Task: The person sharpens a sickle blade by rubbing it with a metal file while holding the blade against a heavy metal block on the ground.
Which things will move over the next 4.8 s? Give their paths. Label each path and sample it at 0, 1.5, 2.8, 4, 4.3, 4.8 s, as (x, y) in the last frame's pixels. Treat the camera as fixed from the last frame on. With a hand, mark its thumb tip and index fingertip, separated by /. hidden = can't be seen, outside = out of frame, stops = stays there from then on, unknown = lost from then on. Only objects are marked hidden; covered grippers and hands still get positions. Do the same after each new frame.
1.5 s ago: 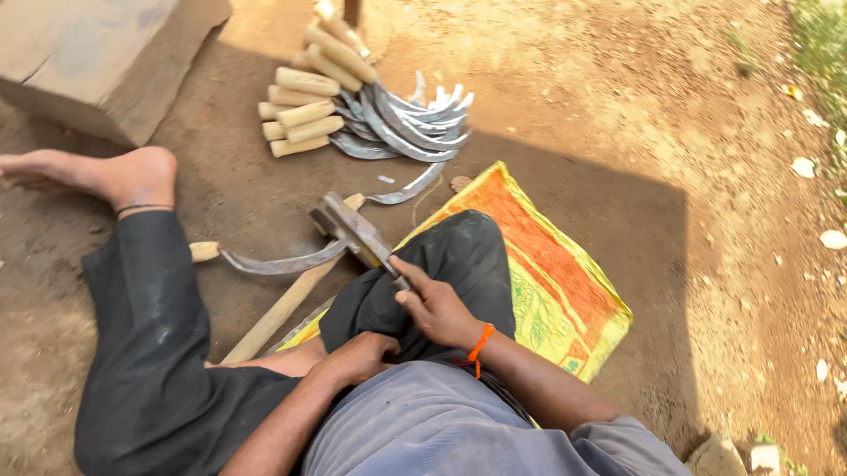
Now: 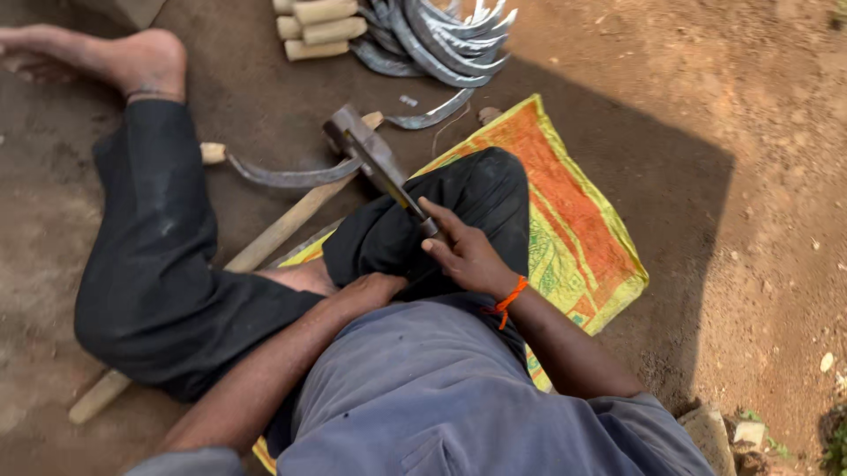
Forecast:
flat metal file with dark handle: (394, 189) (330, 202) (368, 219) (363, 221) (338, 204) (369, 224)
curved sickle with wooden handle: (282, 178) (283, 222) (274, 221) stops
left hand: (408, 307)/(402, 298) (353, 208)/(335, 215) (350, 210)/(334, 217) stops
right hand: (428, 249)/(426, 204) (381, 231)/(354, 203) (408, 249)/(382, 223) (402, 250)/(379, 221) (386, 238)/(365, 212) (406, 255)/(384, 225)

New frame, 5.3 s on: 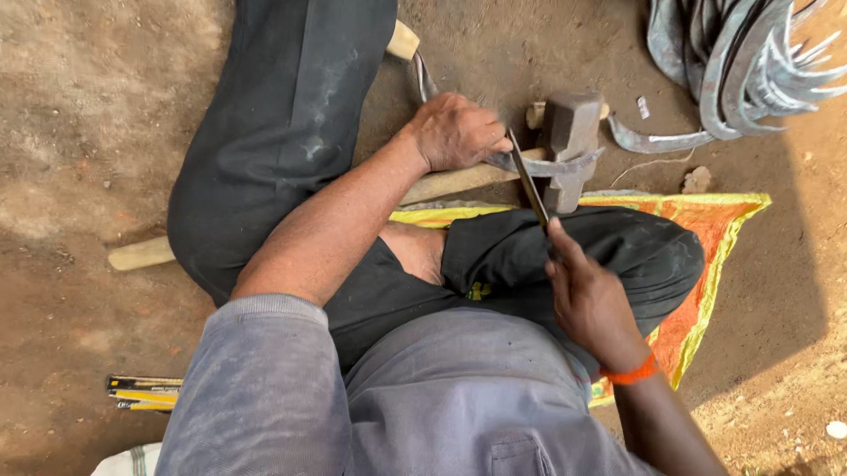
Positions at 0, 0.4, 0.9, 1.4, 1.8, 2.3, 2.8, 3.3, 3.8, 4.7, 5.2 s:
flat metal file with dark handle: (532, 193) (532, 193) (508, 138) (506, 135) (535, 199) (506, 138) (520, 126) (576, 177) (512, 160) (520, 182) (498, 141)
curved sickle with wooden handle: (480, 153) (482, 154) (473, 150) (477, 158) (476, 149) (473, 149) (478, 152) (511, 146) (495, 147) stops
left hand: (503, 146)/(476, 140) (503, 148)/(477, 141) (506, 148)/(481, 139) (505, 143)/(482, 135) (503, 142)/(479, 130) (503, 139)/(480, 130) (494, 152)/(469, 125) (520, 160)/(495, 122) (488, 122)/(462, 110) (491, 132)/(462, 119) (487, 127)/(464, 116)
right hand: (539, 257)/(543, 212) (539, 255)/(544, 210) (528, 226)/(535, 181) (529, 218)/(533, 174) (558, 267)/(562, 222) (526, 221)/(532, 177) (536, 184)/(550, 141) (567, 264)/(598, 207) (537, 242)/(543, 190) (542, 255)/(545, 209) (514, 222)/(520, 174)

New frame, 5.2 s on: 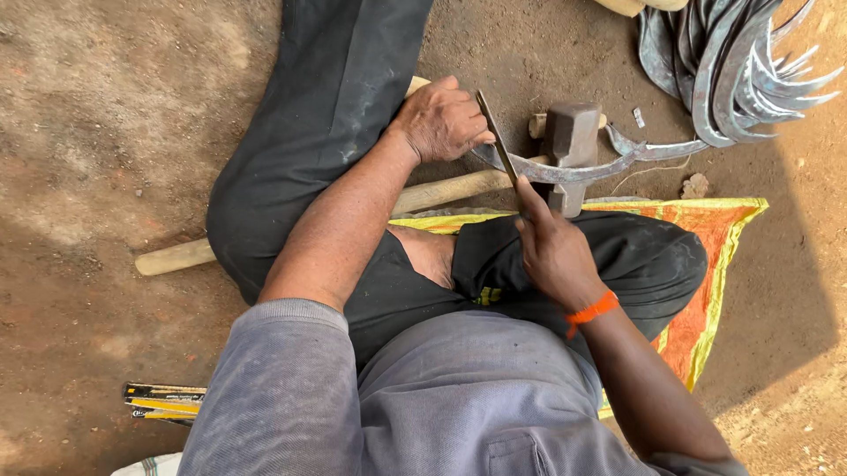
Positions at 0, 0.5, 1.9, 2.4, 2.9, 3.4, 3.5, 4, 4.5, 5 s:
flat metal file with dark handle: (504, 153) (519, 194) (530, 200) (508, 157) (497, 129) (507, 157) (521, 195) (520, 175) (490, 138) (520, 197)
right hand: (521, 230)/(525, 184) (527, 249)/(529, 201) (549, 256)/(548, 214) (525, 226)/(528, 183) (520, 212)/(523, 169) (525, 228)/(530, 184) (534, 253)/(538, 207) (527, 240)/(532, 194) (514, 217)/(517, 174) (534, 250)/(535, 205)

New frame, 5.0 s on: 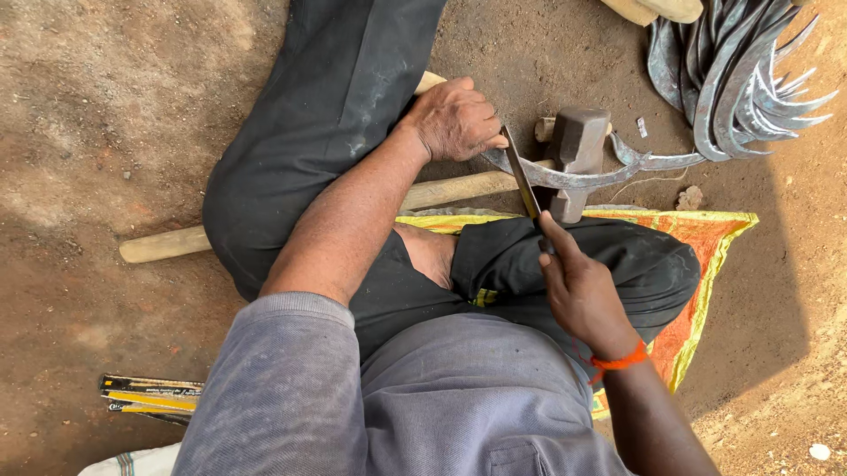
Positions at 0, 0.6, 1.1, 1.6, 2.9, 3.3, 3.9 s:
flat metal file with dark handle: (525, 189) (537, 191) (515, 146) (506, 126) (514, 151) (519, 136) (520, 164)
right hand: (537, 244)/(540, 198) (552, 249)/(554, 204) (531, 222)/(536, 181) (526, 209)/(531, 168) (525, 223)/(533, 179) (535, 196)/(541, 155) (539, 236)/(542, 189)

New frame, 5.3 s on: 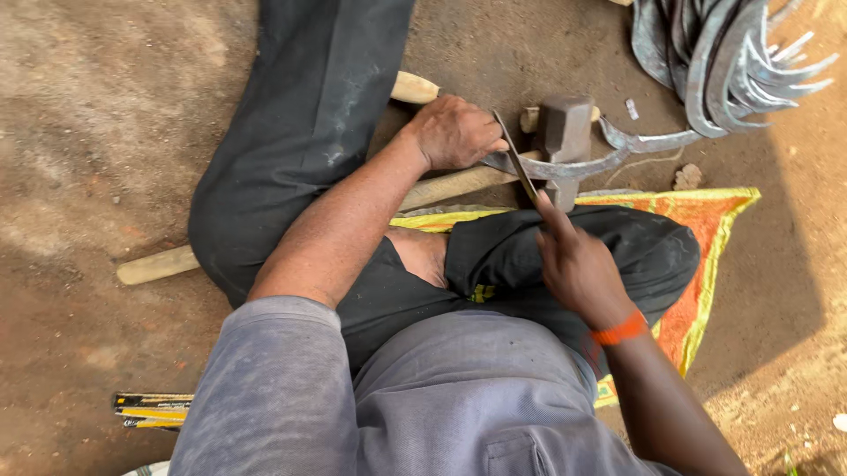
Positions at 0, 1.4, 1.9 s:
flat metal file with dark handle: (520, 169) (507, 146) (551, 148)
right hand: (534, 236)/(537, 193) (522, 216)/(528, 173) (566, 231)/(574, 188)

